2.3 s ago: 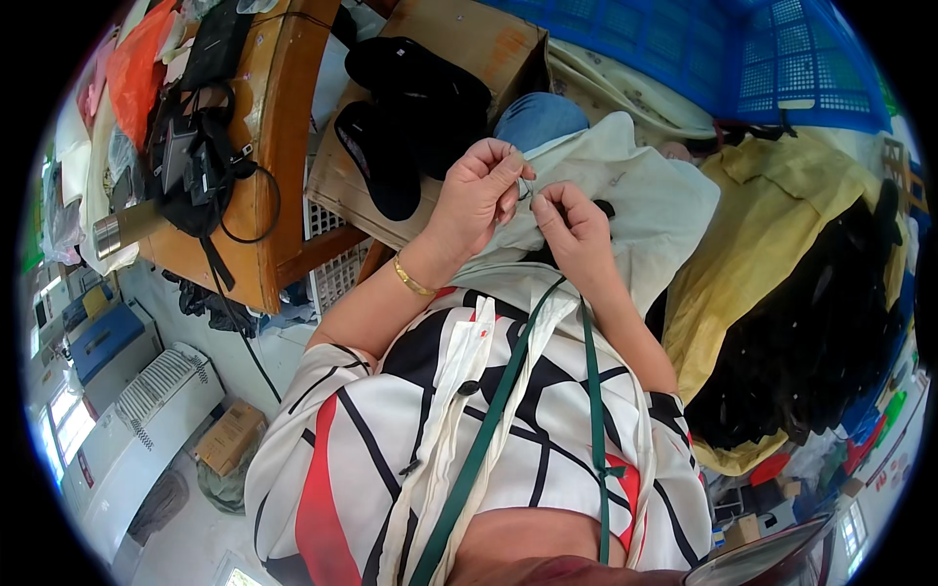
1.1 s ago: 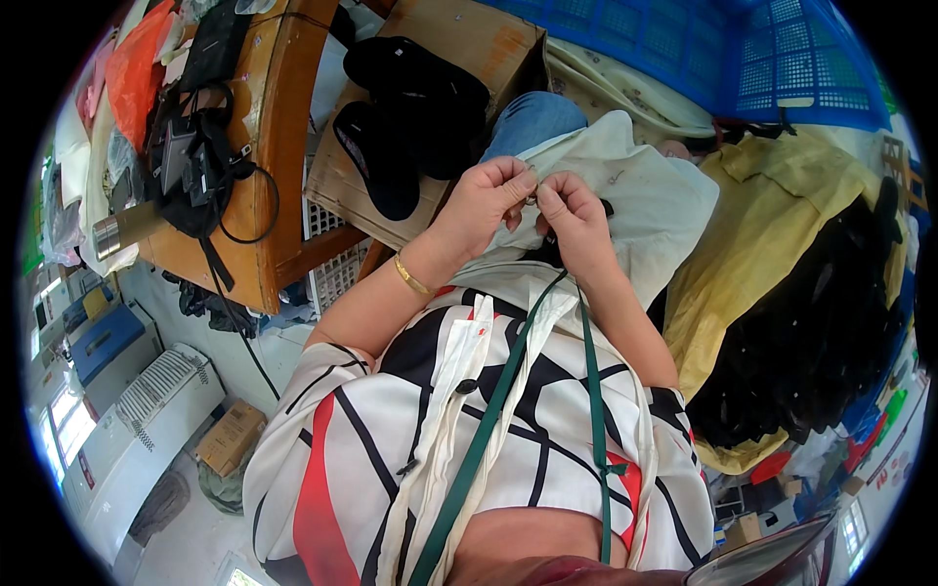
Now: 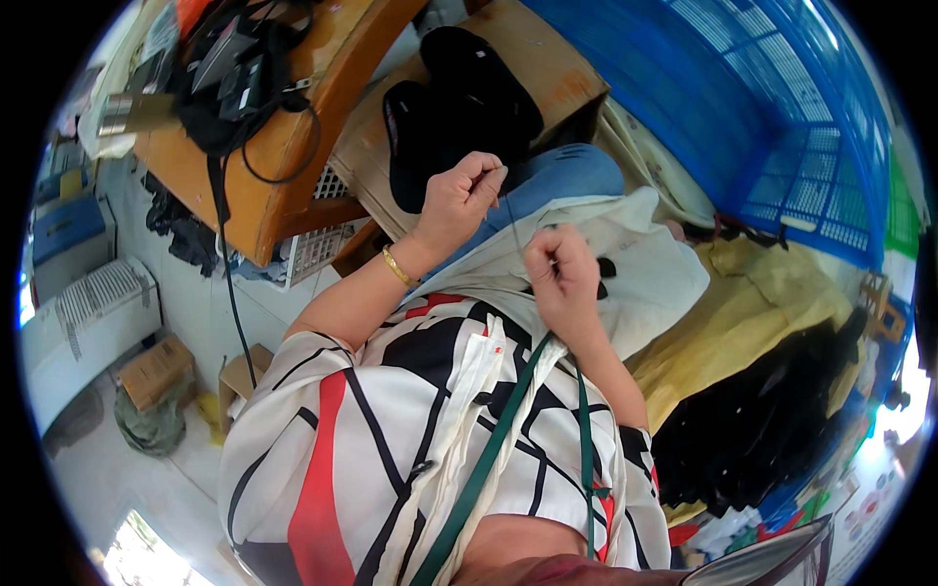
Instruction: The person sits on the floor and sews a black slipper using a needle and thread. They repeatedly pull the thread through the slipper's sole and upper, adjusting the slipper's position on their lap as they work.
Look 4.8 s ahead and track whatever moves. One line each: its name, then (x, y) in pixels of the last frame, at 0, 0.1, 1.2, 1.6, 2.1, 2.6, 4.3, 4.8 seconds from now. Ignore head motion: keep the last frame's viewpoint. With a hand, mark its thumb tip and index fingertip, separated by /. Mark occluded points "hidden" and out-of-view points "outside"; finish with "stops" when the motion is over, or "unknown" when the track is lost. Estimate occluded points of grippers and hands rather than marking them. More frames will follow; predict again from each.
needle with black thread: (507, 202) (474, 204) (443, 177) (402, 259) (404, 197) (512, 195) (575, 254) (561, 254)
left hand: (502, 176)/(503, 175) (469, 164)/(472, 168) (433, 178)/(444, 176) (368, 244)/(365, 255) (415, 197)/(411, 199) (494, 198)/(491, 208) (581, 257)/(574, 263) (558, 253)/(552, 258)
right hand: (524, 255)/(532, 255) (493, 278)/(496, 272) (440, 190)/(448, 201) (479, 168)/(482, 173) (752, 125)/(740, 120) (890, 241)/(889, 244) (840, 421)/(840, 408) (833, 419)/(834, 404)

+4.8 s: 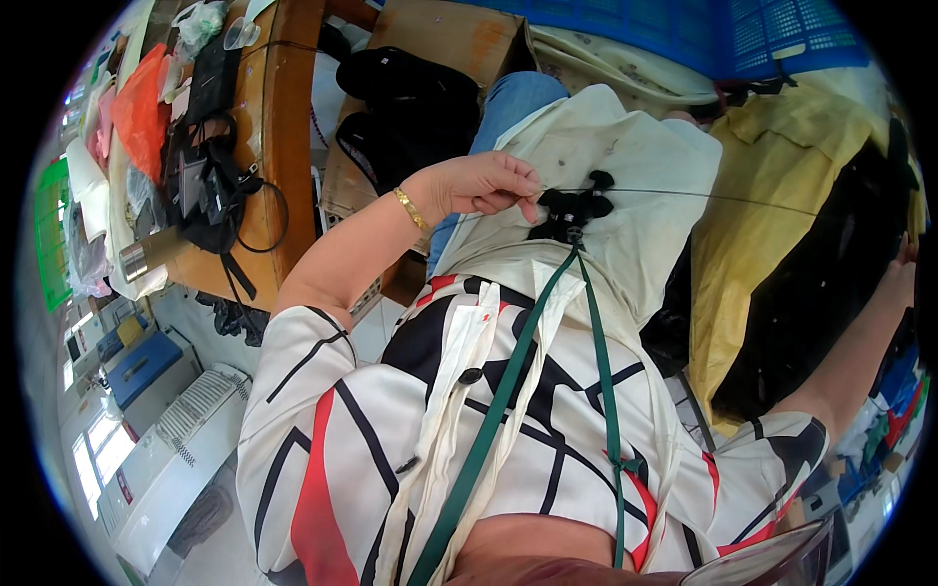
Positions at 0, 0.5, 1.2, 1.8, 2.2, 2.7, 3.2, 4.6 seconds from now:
needle with black thread: (551, 189) (550, 189) (527, 172) (521, 173) (521, 175) (540, 188) (549, 183) (525, 193)
small thread snips: (575, 229) (575, 229) (598, 235) (520, 202) (518, 199) (554, 239) stops
left hand: (533, 188)/(530, 196) (533, 196)/(533, 198) (510, 171)/(515, 176) (507, 169)/(511, 174) (511, 170)/(514, 176) (533, 193)/(530, 201) (529, 184)/(532, 182) (521, 203)/(504, 201)

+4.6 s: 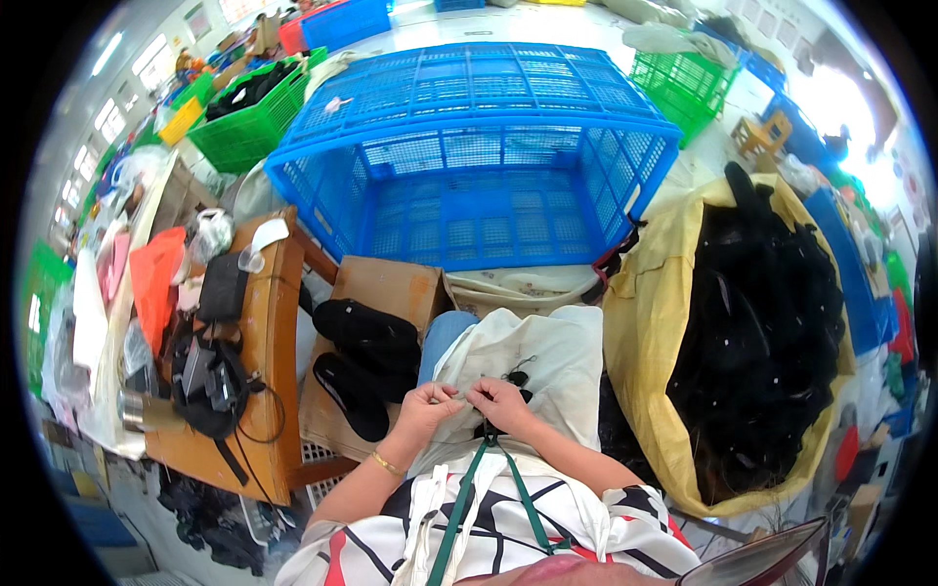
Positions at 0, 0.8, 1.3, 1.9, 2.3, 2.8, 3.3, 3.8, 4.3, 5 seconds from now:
needle with black thread: (463, 396) (500, 358) (626, 298) (770, 334) hidden hidden hidden (511, 386) (513, 390) (506, 399)
small black fabric bow: hidden hidden hidden (506, 378) (492, 373) (480, 393) (462, 390) (477, 393) (478, 398) (483, 403)
left hand: (461, 402)/(449, 403) (422, 375)/(411, 378) (404, 377)/(400, 371) (507, 385)/(492, 378) (491, 374)/(490, 377) (476, 395)/(484, 386) (469, 385)/(471, 387) (480, 395)/(480, 384) (488, 402)/(487, 398) (477, 396)/(488, 404)
right hand: (469, 395)/(474, 395) (508, 345)/(504, 360) (660, 265)/(659, 272) (787, 328)/(785, 322) (765, 400)/(757, 390) (694, 463)/(685, 446) (678, 481)/(676, 456) (514, 389)/(509, 388) (514, 393)/(511, 392) (506, 402)/(504, 409)

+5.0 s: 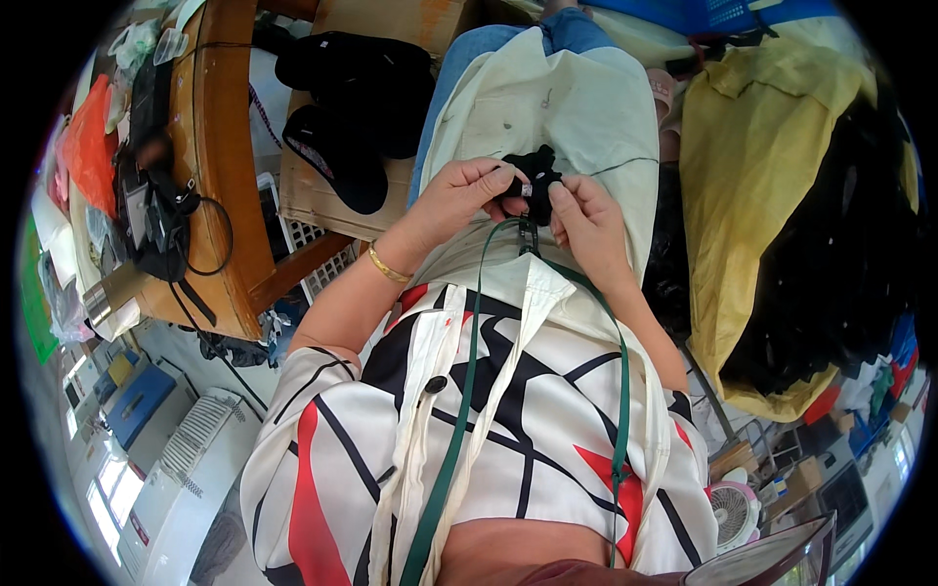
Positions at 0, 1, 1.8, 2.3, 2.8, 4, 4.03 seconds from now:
needle with black thread: (554, 182) (536, 172) (549, 167) (570, 176) (541, 173) stops
small black fabric bow: (517, 183) (538, 153) (526, 148) (494, 138) (514, 170) (523, 204) (523, 205)
left hand: (510, 172)/(526, 185) (514, 161)/(517, 157) (523, 162)/(527, 155) (509, 142)/(514, 145) (511, 162)/(520, 175) (529, 182)/(531, 199) (533, 183)/(533, 200)
right hand: (554, 188)/(549, 197) (546, 179)/(535, 165) (556, 173)/(547, 175) (576, 167)/(579, 145) (551, 178)/(546, 171) (551, 182)/(543, 187) (550, 183)/(542, 189)

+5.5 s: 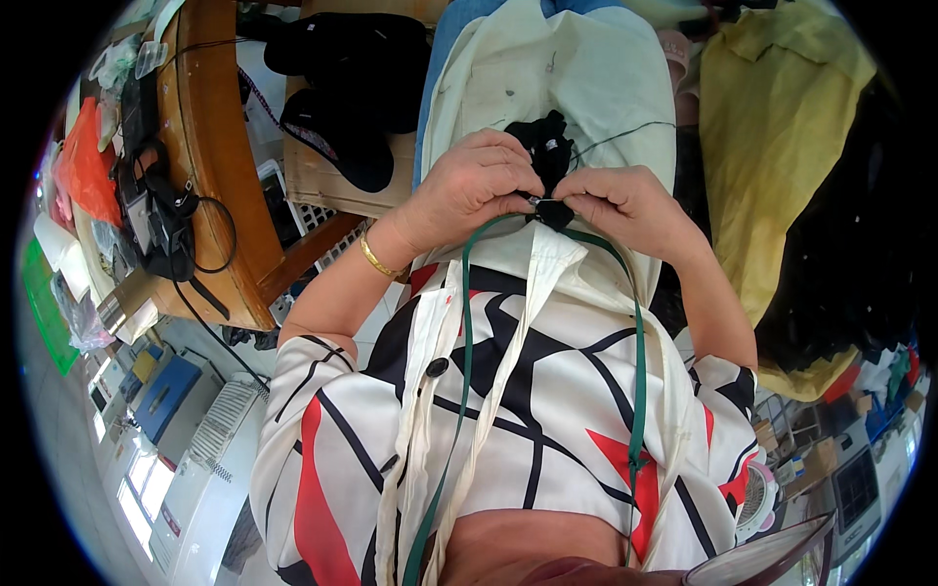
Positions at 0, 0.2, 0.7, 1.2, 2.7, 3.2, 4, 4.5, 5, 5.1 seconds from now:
black slipper: (344, 42) (344, 42) (344, 42) (344, 42) (344, 42) (344, 42) (344, 42) (337, 17) (460, 115) (462, 114)
needle with black thread: (550, 199) (548, 201) (543, 209) (543, 215) (531, 226) (898, 368) (566, 158) (585, 155) (533, 138) (505, 144)
small black fabric bow: (551, 211) (550, 213) (549, 221) (552, 229) (533, 170) (511, 140) (550, 169) (570, 163) (519, 149) (502, 164)
left hand: (527, 210)/(539, 189) (526, 213)/(538, 191) (525, 219)/(536, 199) (533, 229)/(538, 210) (527, 169)/(531, 156) (498, 147)/(499, 137) (465, 101)/(460, 88) (331, 6)/(330, 11) (499, 150)/(492, 143) (490, 138)/(489, 135)
right hand: (575, 203)/(563, 193) (577, 207)/(562, 198) (566, 211)/(553, 206) (561, 218)/(553, 220) (552, 203)/(549, 200) (894, 397)/(878, 410) (565, 167)/(569, 163) (586, 159)/(588, 158) (538, 146)/(538, 145) (511, 165)/(513, 156)

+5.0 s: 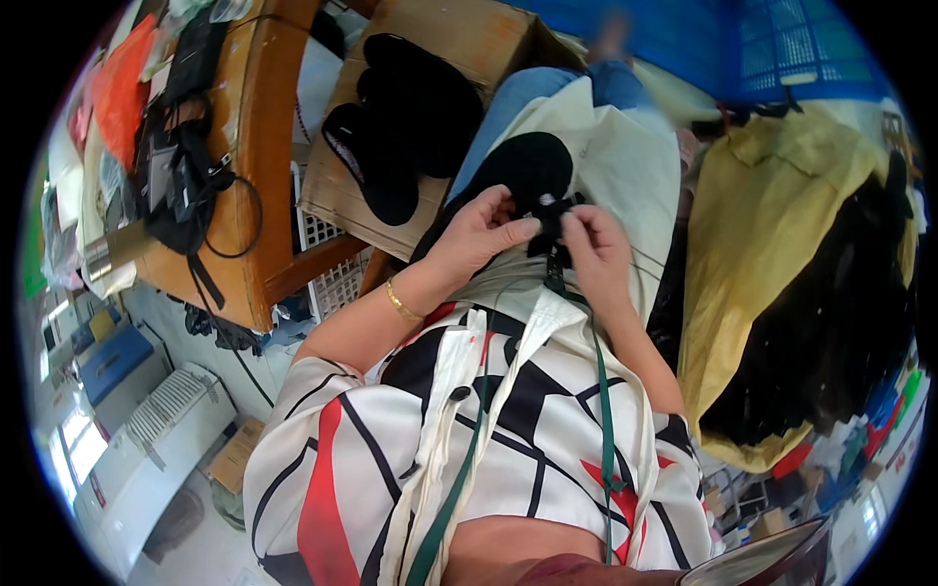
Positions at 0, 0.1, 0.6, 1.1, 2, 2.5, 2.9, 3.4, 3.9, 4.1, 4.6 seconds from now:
black slipper: (506, 179) (508, 179) (510, 176) (514, 176) (521, 186) (516, 190) (516, 194) (529, 193) (568, 185) (575, 198) (578, 202)
needle with black thread: (563, 215) (538, 215) (541, 194) (540, 198) (545, 211) (539, 188) (551, 205) (744, 169) (882, 416) (858, 412) (831, 391)
small black fabric bow: (548, 223) (532, 233) (534, 218) (535, 221) (535, 233) hidden hidden hidden hidden hidden hidden
left hand: (536, 221)/(528, 212) (532, 209)/(528, 205) (521, 177)/(519, 186) (525, 184)/(519, 191) (534, 196)/(526, 201) (545, 204)/(545, 207) (551, 226)/(550, 217) (557, 209)/(541, 195) (553, 229)/(555, 204) (568, 234)/(578, 204) (568, 227)/(566, 215)
right hand: (566, 224)/(565, 223) (540, 235)/(543, 228) (551, 207)/(549, 201) (553, 214)/(549, 207) (555, 225)/(553, 215) (551, 201)/(558, 196) (560, 206)/(564, 198) (792, 164)/(778, 154) (886, 436)/(885, 425) (862, 423)/(861, 411) (846, 402)/(843, 396)

